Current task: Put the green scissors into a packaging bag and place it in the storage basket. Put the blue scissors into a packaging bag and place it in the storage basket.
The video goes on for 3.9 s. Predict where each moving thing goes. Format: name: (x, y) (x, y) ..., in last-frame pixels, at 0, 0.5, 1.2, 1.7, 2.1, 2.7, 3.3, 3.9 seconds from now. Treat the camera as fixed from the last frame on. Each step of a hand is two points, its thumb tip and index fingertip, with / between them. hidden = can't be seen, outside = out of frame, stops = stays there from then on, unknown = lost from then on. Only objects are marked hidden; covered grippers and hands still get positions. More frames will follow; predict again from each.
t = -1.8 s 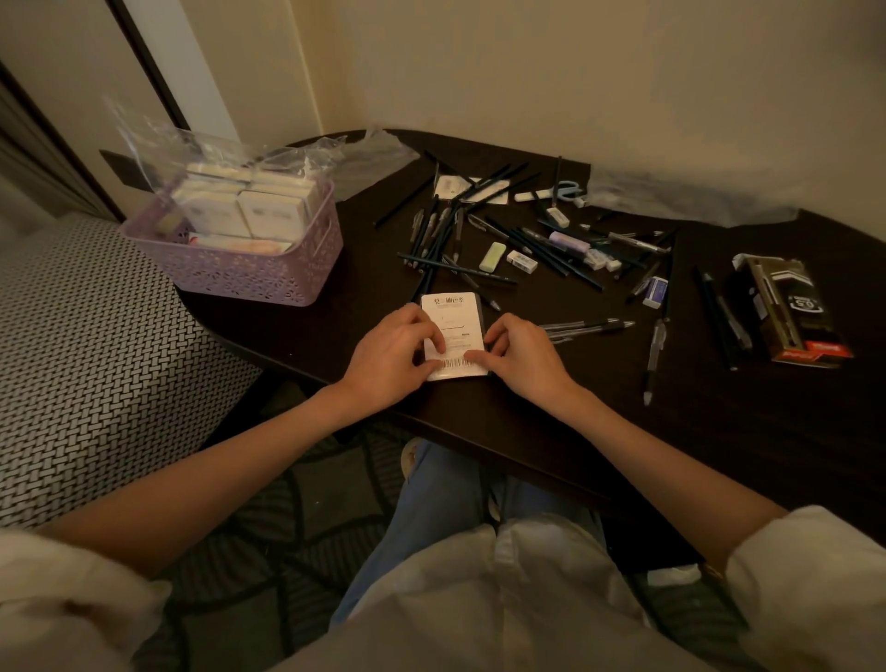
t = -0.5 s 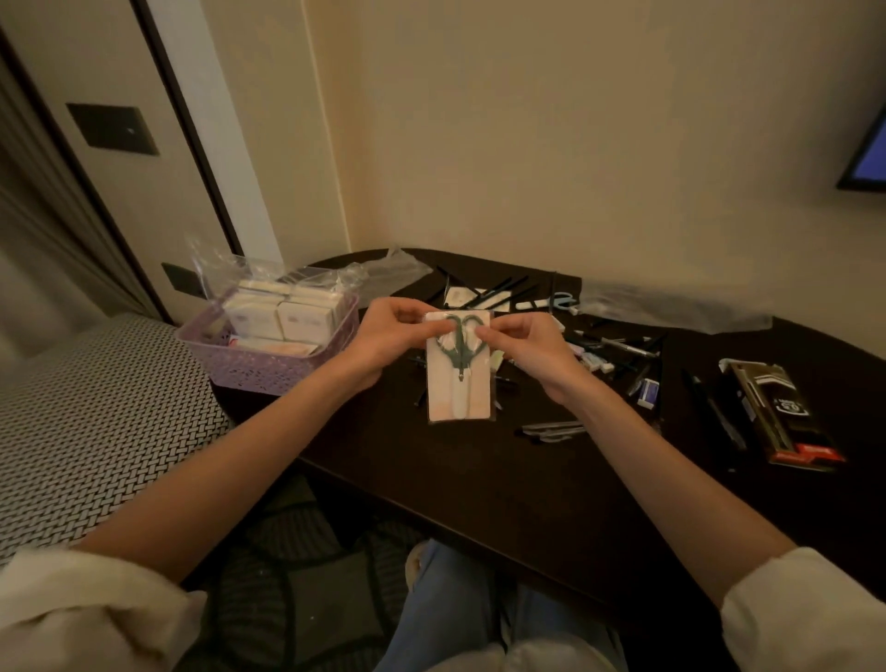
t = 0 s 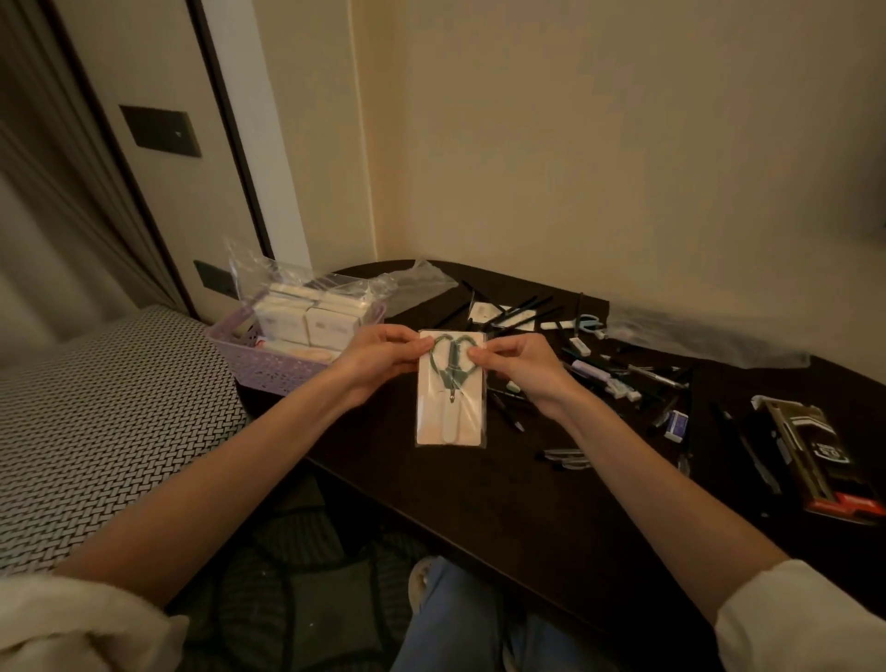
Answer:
green scissors in packaging bag: (451, 388) (334, 302) (284, 329) (276, 339) (293, 352) stops
left hand: (430, 346)/(432, 346) (358, 260)/(359, 256) (302, 295)/(305, 290) (256, 333)/(275, 331) (251, 351)/(278, 349) (341, 308)/(352, 294) (506, 331)/(517, 306) (556, 329)/(552, 325)
right hand: (470, 353)/(466, 354) (360, 285)/(360, 295) (303, 329)/(314, 318) (302, 337)/(298, 333) (309, 353)/(322, 348) (469, 305)/(470, 308) (603, 346)/(609, 333) (586, 335)/(595, 316)

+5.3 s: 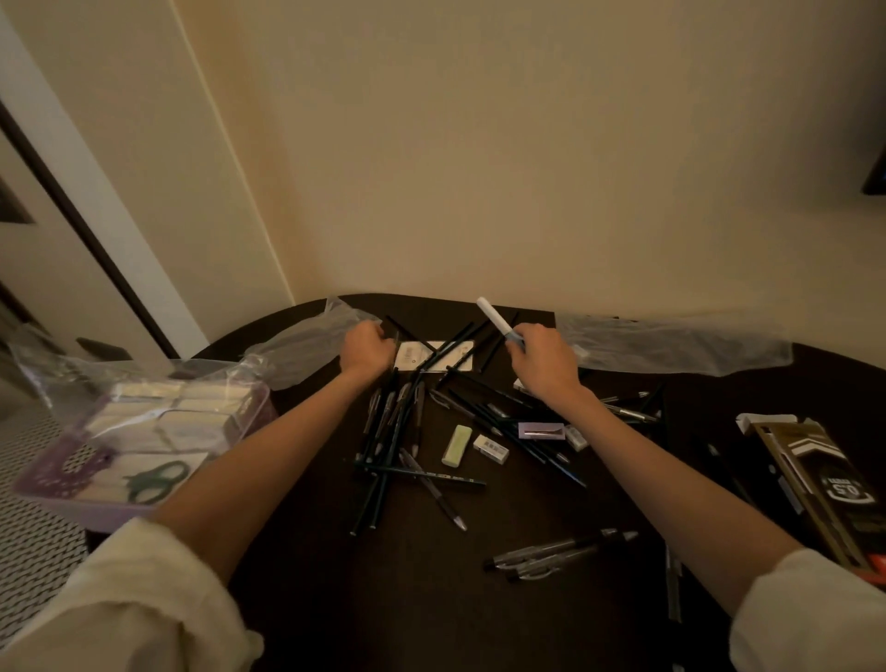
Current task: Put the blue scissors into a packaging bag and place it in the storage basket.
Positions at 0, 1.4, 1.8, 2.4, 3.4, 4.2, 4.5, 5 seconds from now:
blue scissors with white cap: (505, 327) (528, 333) (532, 318) (497, 389) (461, 454) hidden hidden hidden
small packaging bag with white card: (433, 356) (414, 333) (426, 404) (447, 488) (442, 548) stops
left hand: (386, 338)/(391, 348) (382, 292)/(380, 301) (416, 335)/(418, 336) (437, 405)/(448, 397) (440, 455)/(455, 450) (435, 443)/(455, 444) (431, 445)/(450, 440) (416, 479)/(428, 457)
right hand: (509, 339)/(511, 341) (520, 348)/(521, 345) (520, 334)/(528, 328) (485, 402)/(483, 382) (449, 474)/(466, 459) (434, 476)/(434, 469) (451, 472)/(471, 419) (480, 468)/(473, 467)

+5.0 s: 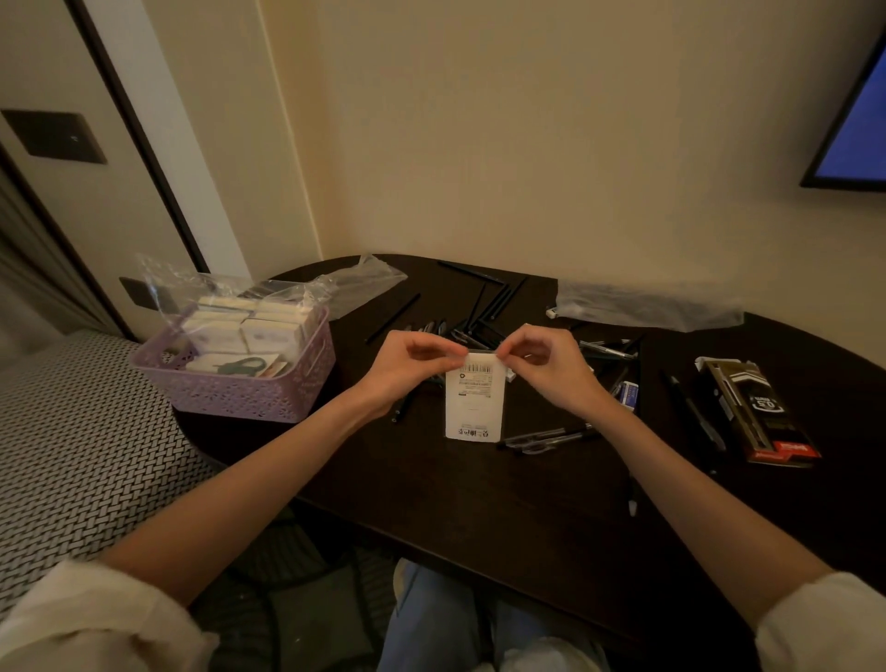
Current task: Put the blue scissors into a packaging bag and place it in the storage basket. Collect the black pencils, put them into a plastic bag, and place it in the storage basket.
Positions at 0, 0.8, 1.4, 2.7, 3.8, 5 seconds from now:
blue scissors with white cap: hidden hidden (397, 332) (235, 354) (231, 365) (231, 365)
small packaging bag with white card: (475, 396) (463, 386) (395, 328) (228, 347) (222, 364) (222, 364)
left hand: (455, 364)/(464, 350) (445, 357)/(446, 338) (381, 369)/(373, 361) (215, 359)/(199, 349) (314, 309)/(306, 291) (398, 342)/(399, 341)
right hand: (502, 359)/(498, 357) (478, 355)/(471, 343) (424, 349)/(421, 343) (243, 353)/(259, 346) (421, 300)/(415, 283) (456, 369)/(458, 366)

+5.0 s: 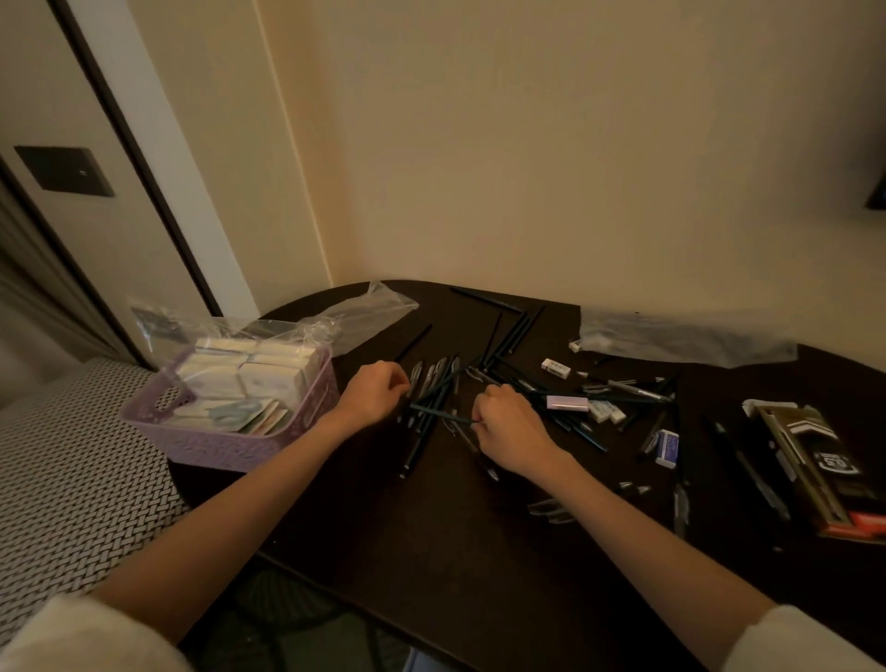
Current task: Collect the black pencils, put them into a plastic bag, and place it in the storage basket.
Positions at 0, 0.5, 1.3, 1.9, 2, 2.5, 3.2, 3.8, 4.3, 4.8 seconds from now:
large bunch of black pencils: (428, 420) (428, 420) (526, 413) (533, 426) (528, 438) (498, 419) (557, 413) (531, 414) (521, 353) (518, 358)
left hand: (407, 385)/(408, 382) (413, 395)/(410, 398) (432, 429)/(413, 426) (417, 443)/(412, 418) (411, 439)/(405, 416) (455, 422)/(459, 439) (437, 399)/(433, 396) (446, 394)/(443, 401) (422, 340)/(418, 334) (402, 350)/(400, 350)
right hand: (471, 418)/(473, 413) (496, 402)/(491, 403) (531, 375)/(511, 397) (532, 394)/(512, 411) (526, 398)/(509, 416) (479, 379)/(472, 396) (558, 376)/(540, 390) (511, 368)/(501, 382) (507, 321)/(504, 337) (501, 329)/(490, 341)

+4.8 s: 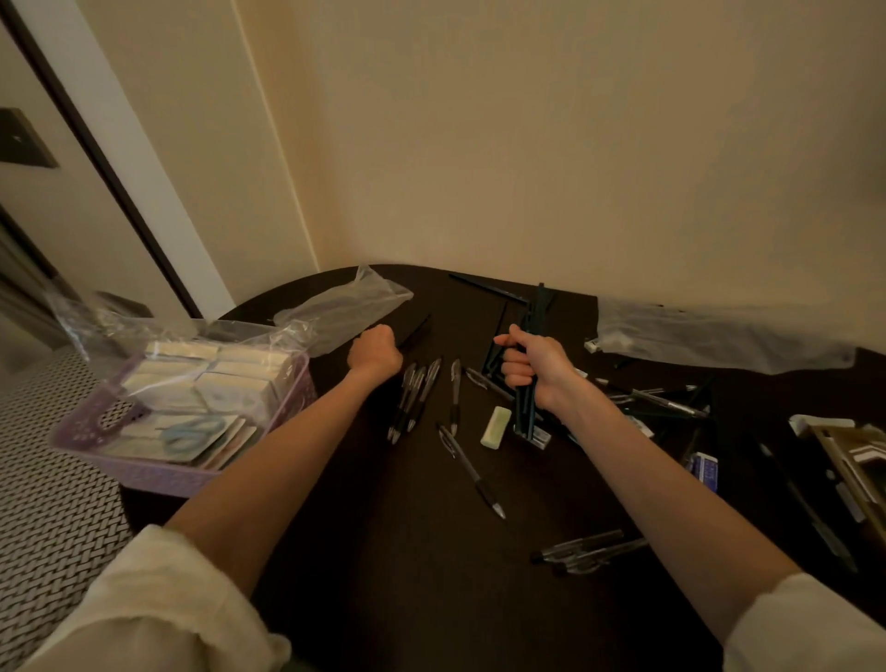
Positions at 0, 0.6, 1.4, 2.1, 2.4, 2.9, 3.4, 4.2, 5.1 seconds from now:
large bunch of black pencils: (529, 363) (540, 342) (759, 390) (765, 420) (729, 466) (683, 494) (618, 538) (714, 430) (550, 241)
long translucent plastic bag: (723, 337) (723, 337) (723, 337) (676, 349) (577, 408) (511, 468) (426, 559) (429, 546) (384, 520)
left hand: (394, 350)/(392, 349) (487, 339)/(489, 346) (609, 351)/(618, 328) (563, 321)/(562, 317) (454, 394)/(451, 384) (365, 482)/(367, 477) (526, 452)/(508, 457) (525, 439)/(517, 468) (443, 287)/(446, 330)
right hand: (510, 330)/(497, 344) (515, 308)/(507, 325) (750, 342)/(741, 357) (746, 366)/(746, 388) (693, 427)/(729, 418) (627, 453)/(627, 448) (549, 526)/(537, 513) (690, 372)/(734, 417) (480, 286)/(485, 290)

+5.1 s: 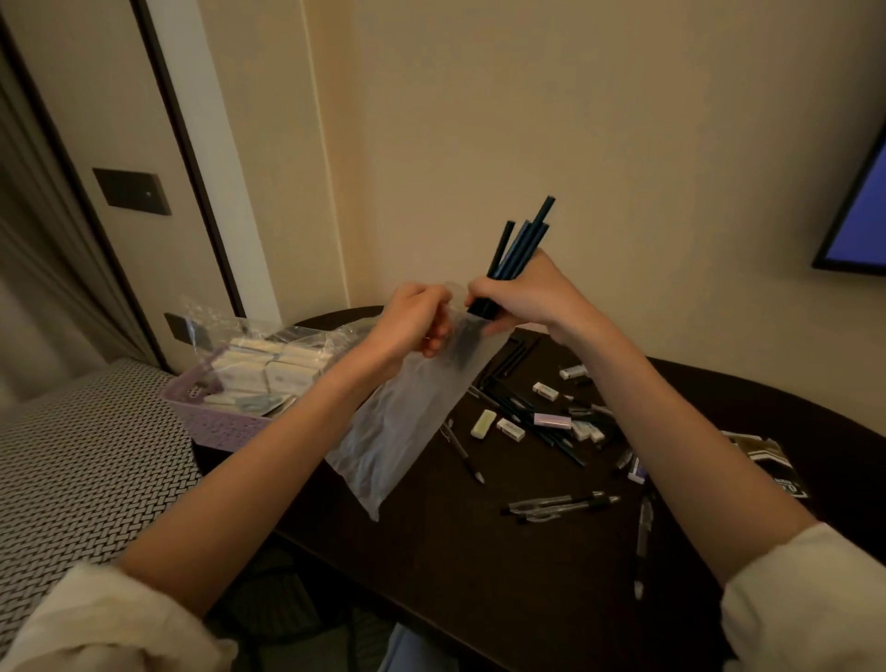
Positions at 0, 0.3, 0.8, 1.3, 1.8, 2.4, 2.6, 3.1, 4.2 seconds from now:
large bunch of black pencils: (508, 270) (471, 302) (371, 442) (364, 466) (393, 464) (396, 462) stops
long translucent plastic bag: (404, 413) (381, 411) (388, 413) (398, 421) (418, 428) (420, 420) (418, 420) (415, 416) (411, 417)
small bunch of black pencils: hidden hidden hidden (547, 432) (547, 432) (557, 379) (537, 384) (531, 357) (526, 400)
left hand: (448, 294)/(448, 313) (433, 300)/(421, 320) (430, 310)/(427, 329) (418, 336)/(421, 354) (448, 370)/(451, 383) (446, 367)/(449, 380) (442, 368)/(445, 381) (442, 362)/(445, 375) (435, 361)/(435, 373)
right hand: (469, 292)/(472, 296) (429, 325)/(436, 331) (452, 316)/(444, 315) (542, 372)/(536, 372) (543, 426)/(545, 414) (554, 377)/(551, 369) (527, 388)/(530, 389) (531, 363)/(534, 372) (523, 419)/(529, 420)

